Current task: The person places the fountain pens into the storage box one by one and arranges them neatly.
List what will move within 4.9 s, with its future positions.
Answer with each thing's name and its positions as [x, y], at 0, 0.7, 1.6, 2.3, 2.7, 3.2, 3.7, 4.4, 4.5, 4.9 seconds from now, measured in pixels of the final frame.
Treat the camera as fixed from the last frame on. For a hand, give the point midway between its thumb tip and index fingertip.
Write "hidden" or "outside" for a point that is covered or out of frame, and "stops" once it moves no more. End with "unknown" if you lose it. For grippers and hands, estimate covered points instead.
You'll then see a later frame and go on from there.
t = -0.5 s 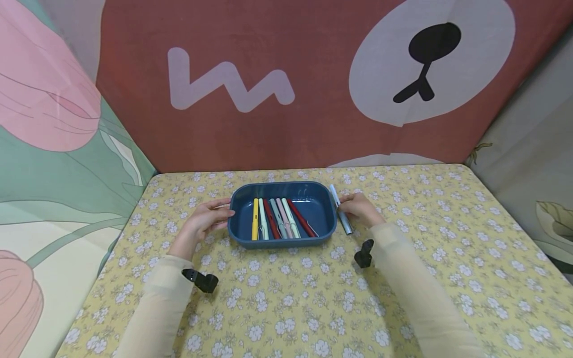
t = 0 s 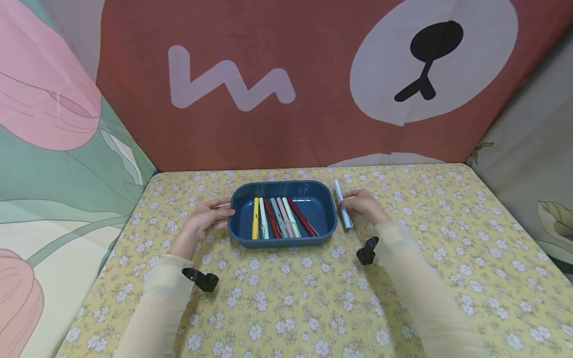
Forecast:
light blue fountain pen: [343, 204] [343, 200] [344, 188] [335, 184] [329, 185] [322, 188] [314, 192] [305, 199] stops
right hand: [342, 202] [341, 195] [344, 183] [335, 177] [328, 179] [321, 182] [313, 185] [304, 193] stops

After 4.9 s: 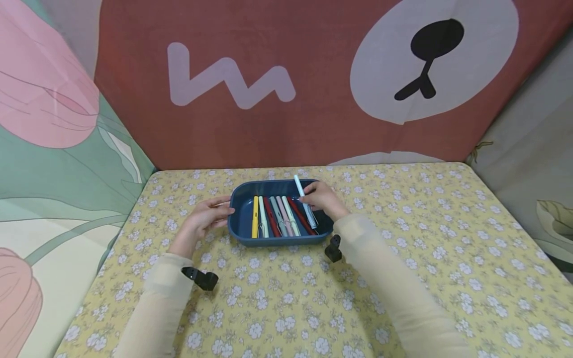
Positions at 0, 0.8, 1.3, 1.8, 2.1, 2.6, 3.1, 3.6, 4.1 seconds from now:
light blue fountain pen: [304, 202] [306, 205] [306, 209] [305, 211] stops
right hand: [304, 197] [307, 203] [306, 207] [306, 211] [306, 211] [307, 212] [309, 211] [303, 206] [306, 188]

